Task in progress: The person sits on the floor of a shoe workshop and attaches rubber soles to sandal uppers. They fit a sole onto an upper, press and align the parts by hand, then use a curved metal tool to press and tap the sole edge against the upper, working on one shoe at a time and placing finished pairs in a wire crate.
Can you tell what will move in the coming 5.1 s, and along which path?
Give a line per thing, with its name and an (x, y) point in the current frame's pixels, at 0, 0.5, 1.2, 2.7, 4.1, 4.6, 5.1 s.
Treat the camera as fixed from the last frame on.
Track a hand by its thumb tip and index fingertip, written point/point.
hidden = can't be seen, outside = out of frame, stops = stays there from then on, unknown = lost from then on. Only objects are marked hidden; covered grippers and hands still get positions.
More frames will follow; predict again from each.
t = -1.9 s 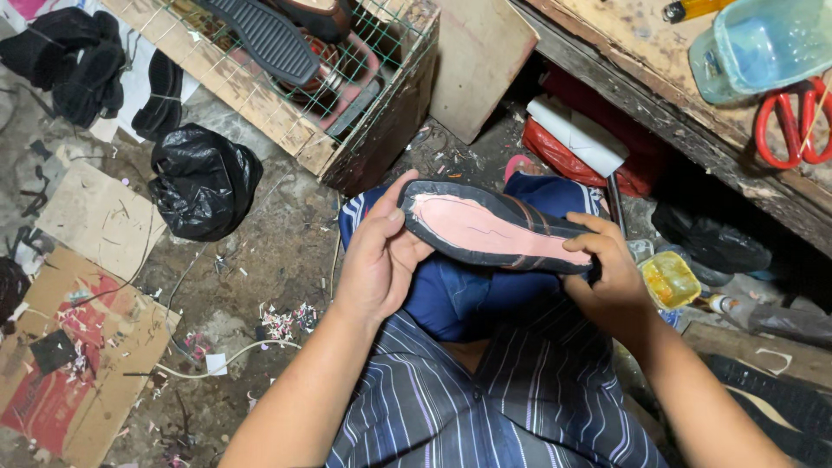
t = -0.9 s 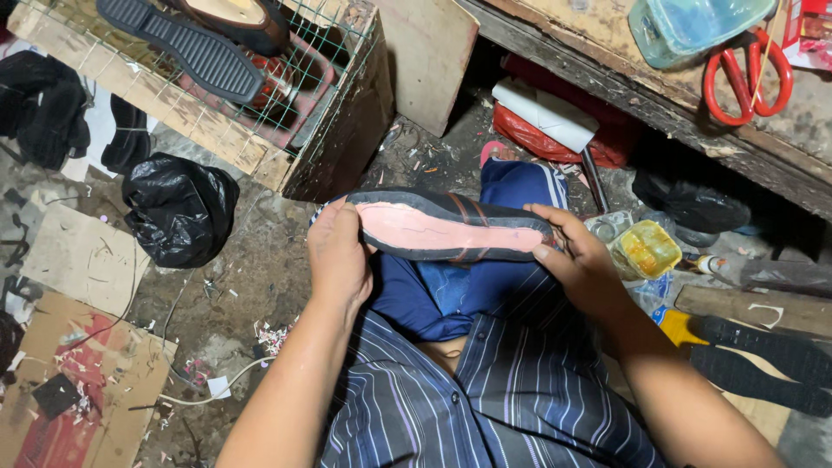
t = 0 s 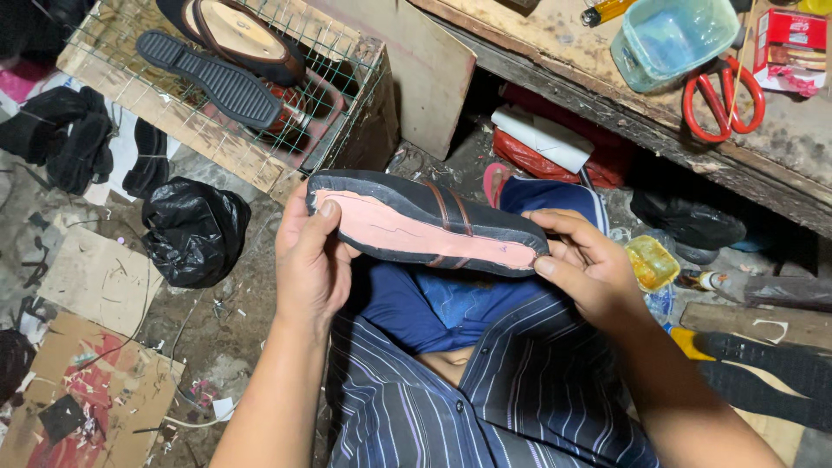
black sandal upper with pink underside: (426, 224) (427, 224) (418, 228) (504, 222) (292, 278) (231, 274) (251, 193)
black sandal with tan insole and brown straps: (234, 35) (234, 35) (234, 35) (234, 35) (202, 11) (229, 32) (229, 32)
left hand: (329, 205)/(330, 175) (326, 199)/(330, 175) (322, 203)/(325, 180) (333, 125)/(315, 123) (267, 319)/(317, 285) (264, 291)/(239, 282) (274, 200)/(237, 181)
right hand: (545, 266)/(535, 219) (544, 266)/(534, 222) (532, 272)/(522, 229) (547, 253)/(521, 225) (265, 52)/(256, 11) (288, 99)/(288, 59) (343, 256)/(344, 244)

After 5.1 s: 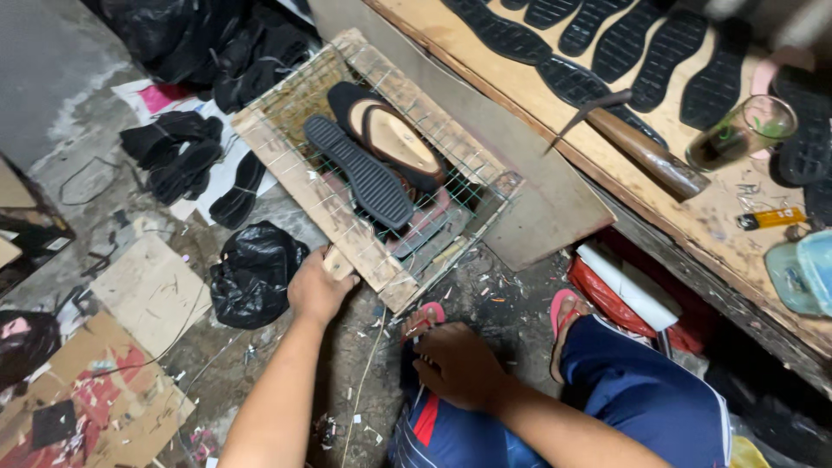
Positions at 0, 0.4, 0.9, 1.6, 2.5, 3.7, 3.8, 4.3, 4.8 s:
black sandal upper with pink underside: (338, 264) hidden hidden hidden hidden (307, 363) (291, 343) (320, 255) (328, 247)
left hand: (357, 277)/(329, 249) (365, 243)/(346, 236) (367, 231)/(347, 230) (366, 229)/(346, 225) (356, 251)/(337, 241) (232, 368)/(245, 359) (220, 359)/(231, 354) (287, 256)/(302, 261) (309, 227)/(324, 231)
right hand: (420, 365)/(423, 352) (432, 361)/(430, 352) (432, 359)/(433, 348) (432, 356)/(432, 345) (432, 359)/(435, 345) (432, 362)/(438, 346) (427, 370)/(435, 357) (433, 360)/(440, 358) (440, 357)/(447, 356)

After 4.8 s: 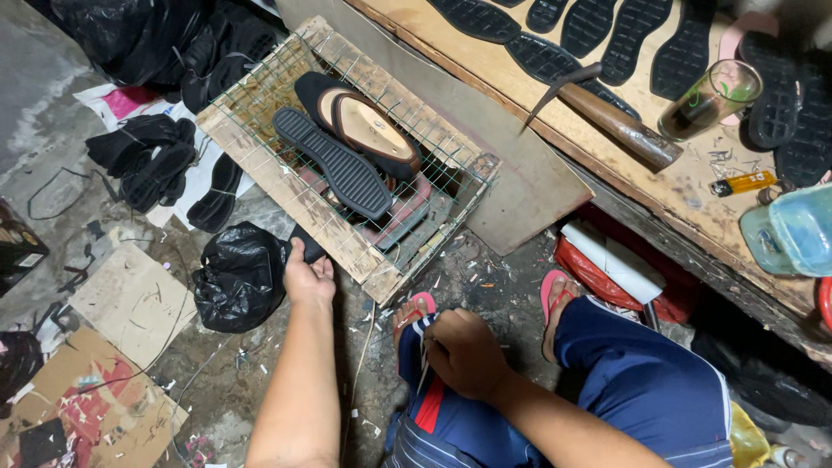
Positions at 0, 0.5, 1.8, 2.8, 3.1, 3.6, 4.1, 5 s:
black sandal upper with pink underside: (309, 243) (308, 245) (235, 319) (483, 438) (494, 451) (462, 415) (509, 442) (509, 442)
left hand: (289, 225)/(305, 227) (288, 227)/(301, 227) (179, 324)/(186, 321) (414, 400)/(414, 355) (403, 398)/(405, 357) (343, 349)/(360, 323) (368, 335)/(377, 320) (319, 286)/(340, 279)
right hand: (429, 345)/(435, 344) (426, 352)/(427, 336) (426, 353)/(428, 335) (523, 459)/(525, 401) outside/(548, 416) outside unknown

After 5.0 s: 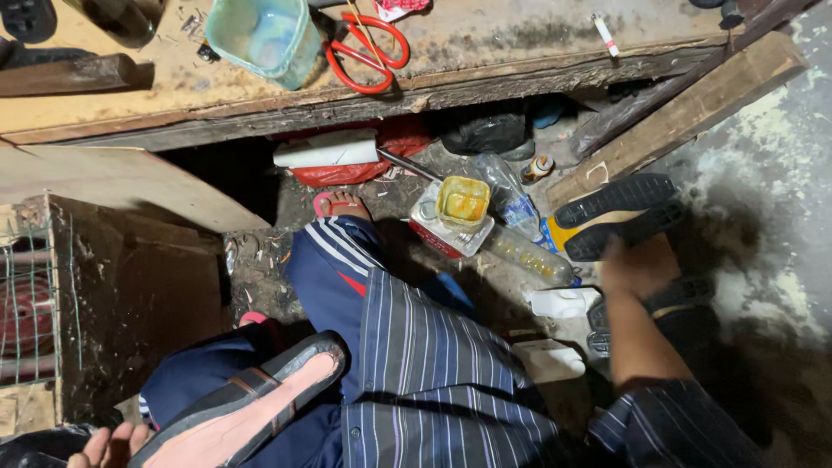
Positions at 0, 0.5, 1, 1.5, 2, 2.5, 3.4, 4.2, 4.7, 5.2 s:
black ribbed rubber sole: (653, 302) (637, 310) (482, 184) (40, 342) (25, 351) (59, 216) (32, 380) outside outside outside
left hand: (66, 442)/(102, 407) (75, 438)/(104, 417) (196, 407)/(145, 365) outside outside (36, 307)/outside outside outside outside outside
right hand: (604, 234)/(648, 229) (675, 263)/(709, 281) (482, 207)/(486, 182) (189, 329)/(166, 310) (172, 297)/(156, 290) (121, 164)/(103, 166) (12, 240)/(10, 255) outside (30, 317)/outside (56, 319)/outside

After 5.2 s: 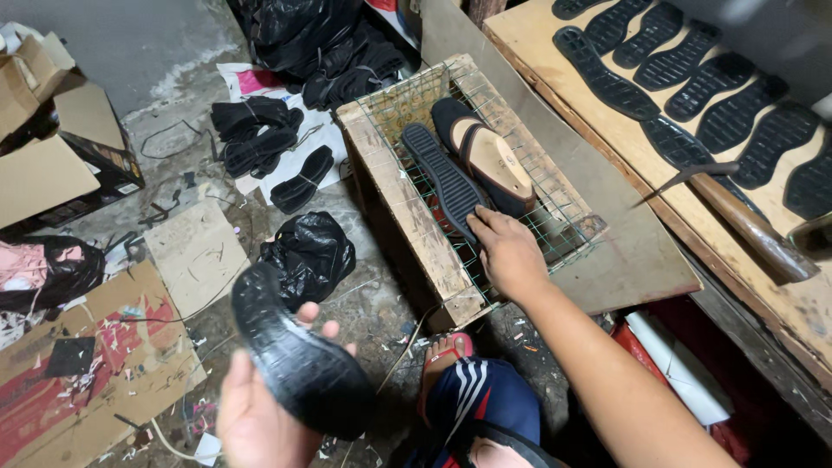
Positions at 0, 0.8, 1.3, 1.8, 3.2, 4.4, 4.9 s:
black ribbed rubber sole: (299, 354) (399, 295) hidden hidden (375, 233) (379, 229) (440, 384)
left hand: (237, 354)/(282, 311) (407, 255)/(405, 250) (414, 220)/(421, 218) (427, 214)/(433, 210) (390, 221)/(402, 215) (392, 215)/(410, 212) (436, 381)/(434, 366)
right hand: (485, 251)/(470, 216) (604, 383)/(608, 367) (585, 389)/(588, 374) (579, 392)/(580, 378) (575, 395)/(575, 379) (576, 399)/(578, 385) (626, 403)/(557, 407)

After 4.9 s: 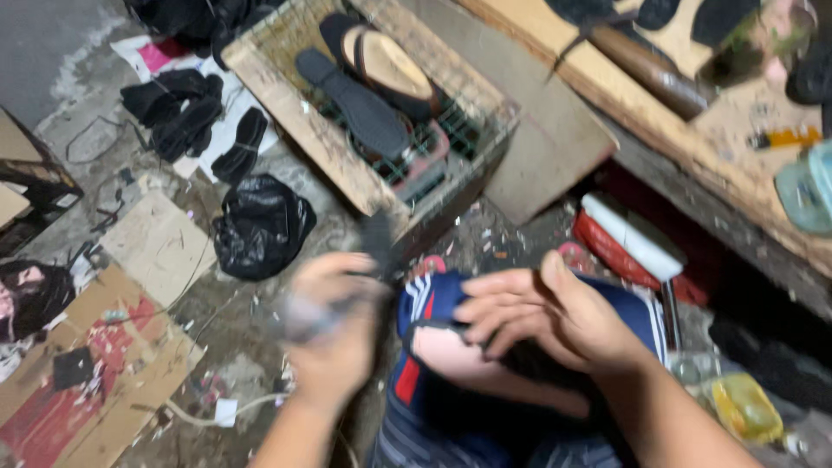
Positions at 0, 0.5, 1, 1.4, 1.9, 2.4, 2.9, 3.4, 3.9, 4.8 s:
black sandal upper with pink underside: (494, 372) (497, 367) (436, 345) (404, 323) (380, 310) (381, 310) (379, 312) (383, 351) (381, 330) (521, 334)
black ribbed rubber sole: (341, 286) (679, 400) (533, 397) (460, 366) (425, 352) (417, 362) (419, 350) (410, 332) (387, 294) (519, 367)
left hand: (368, 293)/(362, 280) (442, 340)/(429, 308) (437, 329)/(421, 266) (393, 317)/(401, 260) (407, 340)/(384, 262) (406, 329)/(387, 262) (399, 326)/(387, 269) (342, 273)/(336, 244) (310, 247)/(320, 252) (446, 366)/(438, 318)
right hand: (546, 268)/(491, 290) (759, 384)/(629, 356) (558, 395)/(544, 362) (475, 356)/(463, 333) (449, 338)/(437, 315) unknown

